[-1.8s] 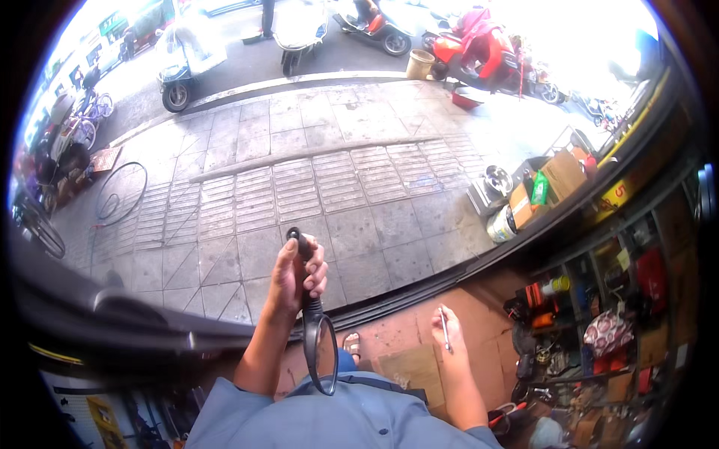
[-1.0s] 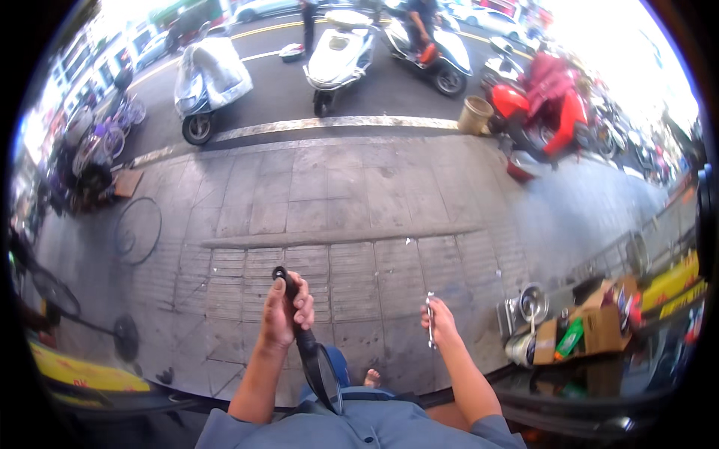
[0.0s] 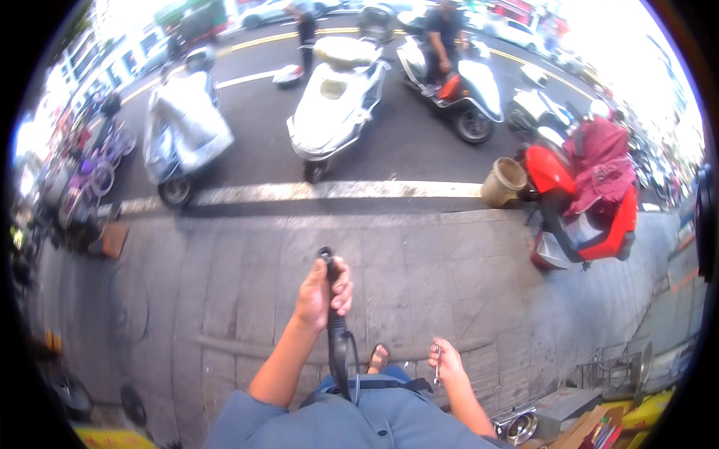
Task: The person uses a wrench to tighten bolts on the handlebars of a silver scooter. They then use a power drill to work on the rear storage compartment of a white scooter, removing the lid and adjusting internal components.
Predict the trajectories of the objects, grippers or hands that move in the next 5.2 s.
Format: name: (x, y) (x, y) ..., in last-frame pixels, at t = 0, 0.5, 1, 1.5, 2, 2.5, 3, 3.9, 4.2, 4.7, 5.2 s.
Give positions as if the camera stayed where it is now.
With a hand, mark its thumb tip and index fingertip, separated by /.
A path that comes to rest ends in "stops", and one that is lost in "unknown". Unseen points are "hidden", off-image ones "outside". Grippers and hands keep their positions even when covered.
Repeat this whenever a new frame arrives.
black rear-view mirror: (337, 331) (348, 183) (420, 90) (435, 60) (476, 52) (488, 43) (496, 47) (490, 44) (486, 40) stops
small silver wrench: (437, 365) (443, 246) (461, 156) (467, 94) (469, 56) (478, 45) (482, 50) (490, 49) (494, 45) hidden hidden
left hand: (312, 258)/(340, 267) (315, 145)/(330, 152) (391, 67)/(400, 71) (436, 56)/(434, 57) (453, 50)/(456, 50) (472, 41)/(473, 40) (483, 48)/(485, 49) stops
right hand: (437, 340)/(435, 341) (445, 225)/(442, 228) (433, 137)/(432, 140) (434, 71)/(430, 71) (473, 51)/(473, 53) (480, 40)/(479, 42) (489, 45)/(488, 46) (487, 45)/(487, 48) (482, 42)/(484, 45) (483, 40)/(482, 40) (484, 40)/(483, 40)

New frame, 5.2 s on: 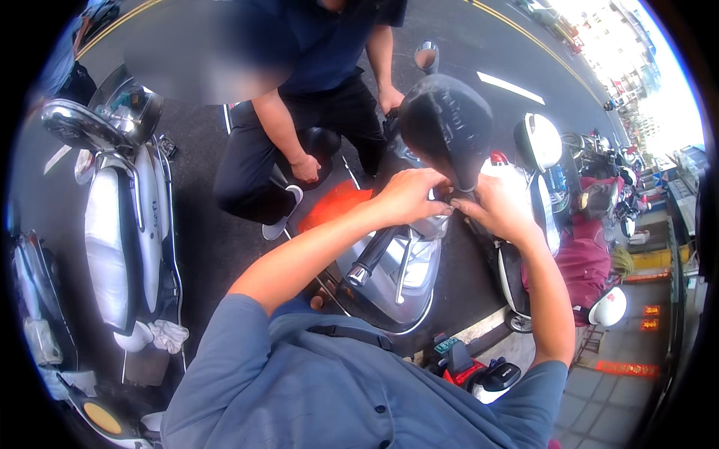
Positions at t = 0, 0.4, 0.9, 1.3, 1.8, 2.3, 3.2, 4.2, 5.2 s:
black rear-view mirror: (457, 152) (453, 228) (485, 227) (484, 229) (492, 204) (468, 146) (445, 132) (428, 208) (495, 229)
small silver wrench: hidden hidden hidden hidden (431, 249) (487, 230) hidden hidden (426, 259)
left hand: (446, 210)/(448, 189) (441, 209)/(433, 191) (433, 207)/(429, 189) (429, 204)/(432, 189) (431, 207)/(430, 191) (428, 204)/(424, 189) (434, 210)/(431, 189) (429, 203)/(437, 191) (432, 208)/(432, 192)
right hand: (459, 203)/(455, 186) (455, 214)/(452, 193) (453, 201)/(449, 193) (451, 202)/(450, 194) (466, 188)/(449, 190) (439, 175)/(442, 188) (445, 191)/(447, 179) (442, 212)/(449, 187) (458, 201)/(446, 193)

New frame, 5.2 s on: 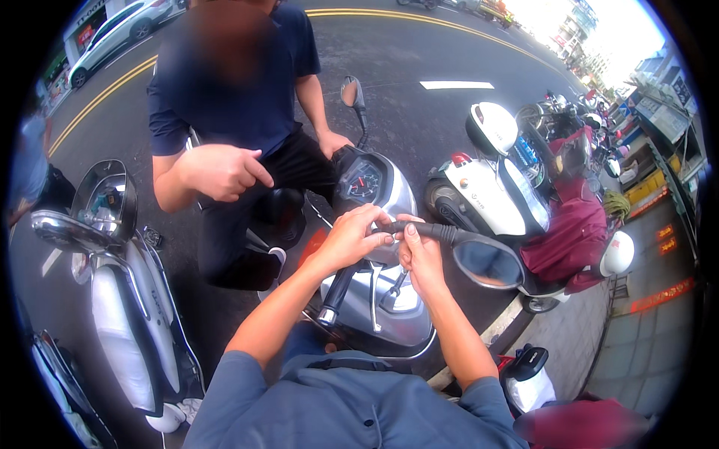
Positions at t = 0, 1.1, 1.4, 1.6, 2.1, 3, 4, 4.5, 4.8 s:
black rear-view mirror: (455, 238) (389, 168) (369, 225) (393, 267) (377, 265) (457, 255) (425, 186) (425, 188) (411, 176)
right hand: (409, 224)/(398, 220) (387, 225)/(397, 217) (400, 238)/(387, 216) (397, 240)/(397, 217) (392, 238)/(396, 218) (410, 233)/(409, 225) (390, 219)/(388, 236) (391, 221)/(388, 224) (389, 221)/(387, 225)

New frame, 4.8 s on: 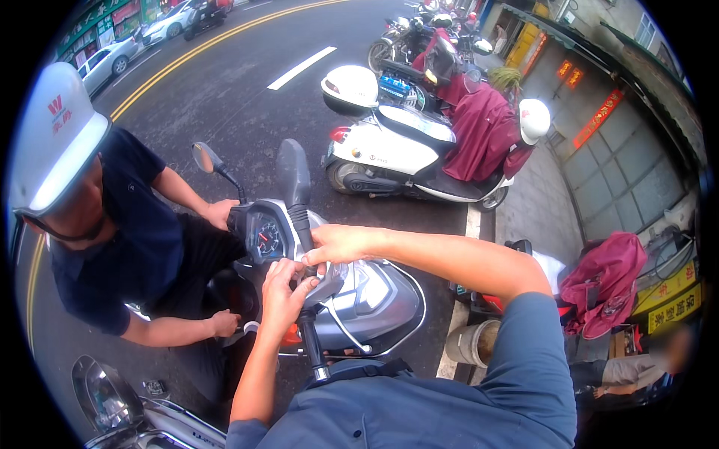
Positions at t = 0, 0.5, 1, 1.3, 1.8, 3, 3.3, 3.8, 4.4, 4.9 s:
black rear-view mirror: (297, 208) (311, 306) (359, 232) (361, 226) (358, 228) (310, 209) (262, 234) (372, 256) (344, 334) (341, 194)
small silver wrench: hidden (359, 224) (354, 295) (338, 269) (282, 309) (301, 285) (303, 268) (296, 264) (272, 299) (321, 340)
left hand: (316, 283)/(304, 272) (319, 281)/(313, 265) (311, 286)/(302, 274) (322, 308)/(319, 300) (295, 319)/(301, 313) (306, 292)/(298, 278) (314, 274)/(298, 259) (309, 266)/(306, 256) (285, 294)/(283, 288) (333, 343)/(314, 327)
right hand: (306, 262)/(308, 262) (329, 277)/(302, 267) (328, 260)/(322, 254) (353, 247)/(346, 256) (424, 223)/(419, 213) (296, 142)/(305, 124) (216, 171)/(219, 144) (424, 240)/(406, 206) (422, 282)/(398, 270) (357, 137)/(354, 120)

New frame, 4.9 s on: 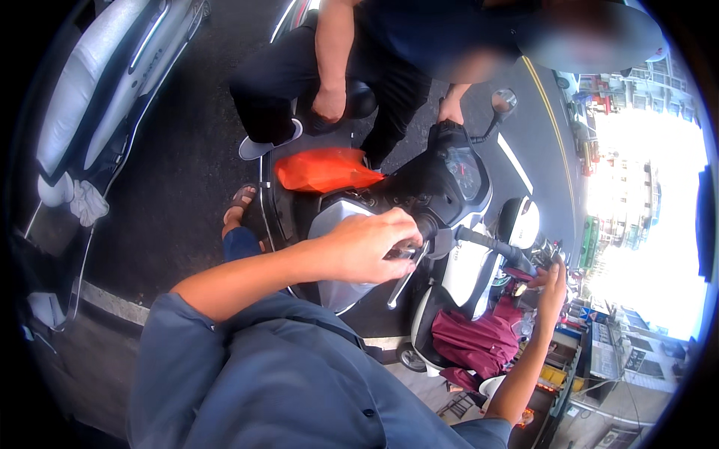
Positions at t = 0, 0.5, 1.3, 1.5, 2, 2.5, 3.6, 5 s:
black rear-view mirror: (508, 251) (525, 213) (514, 263) (506, 293) (521, 285) (507, 228) (513, 200) (513, 200)
small silver wrench: (401, 251) (386, 255) (376, 247) (383, 254) (373, 247) (376, 253) (445, 282) (431, 243)
left hand: (406, 268)/(416, 242) (390, 276)/(405, 247) (388, 267)/(400, 238) (394, 272)/(406, 242) (384, 267)/(395, 238) (388, 269)/(399, 241) (495, 264)/(490, 250) (467, 228)/(479, 228)
right hand: (554, 266)/(555, 257) (590, 191)/(576, 173) (602, 279)/(582, 228) (517, 350)/(526, 324) (581, 314)/(554, 258) (550, 227)/(556, 216) (433, 284)/(413, 282) (420, 260)/(414, 252)

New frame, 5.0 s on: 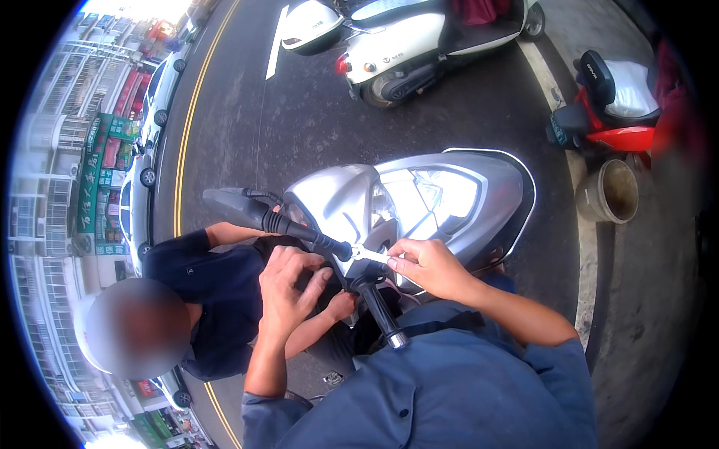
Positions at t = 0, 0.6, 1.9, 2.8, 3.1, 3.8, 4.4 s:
small silver wrench: (373, 256) (372, 261) (377, 259) (368, 263) (361, 256) (362, 253) (357, 249)
left hand: (331, 272)/(322, 255) (334, 265)/(338, 250) (331, 257)/(347, 243) (333, 260)/(342, 241) (334, 262)/(340, 241) (331, 256)/(347, 242) (324, 255)/(343, 237)
right hand: (393, 265)/(393, 260) (388, 268)/(390, 263) (379, 267)/(379, 261) (372, 268)/(371, 267) (374, 263)/(373, 268) (374, 262)/(374, 269) (370, 255)/(371, 262)

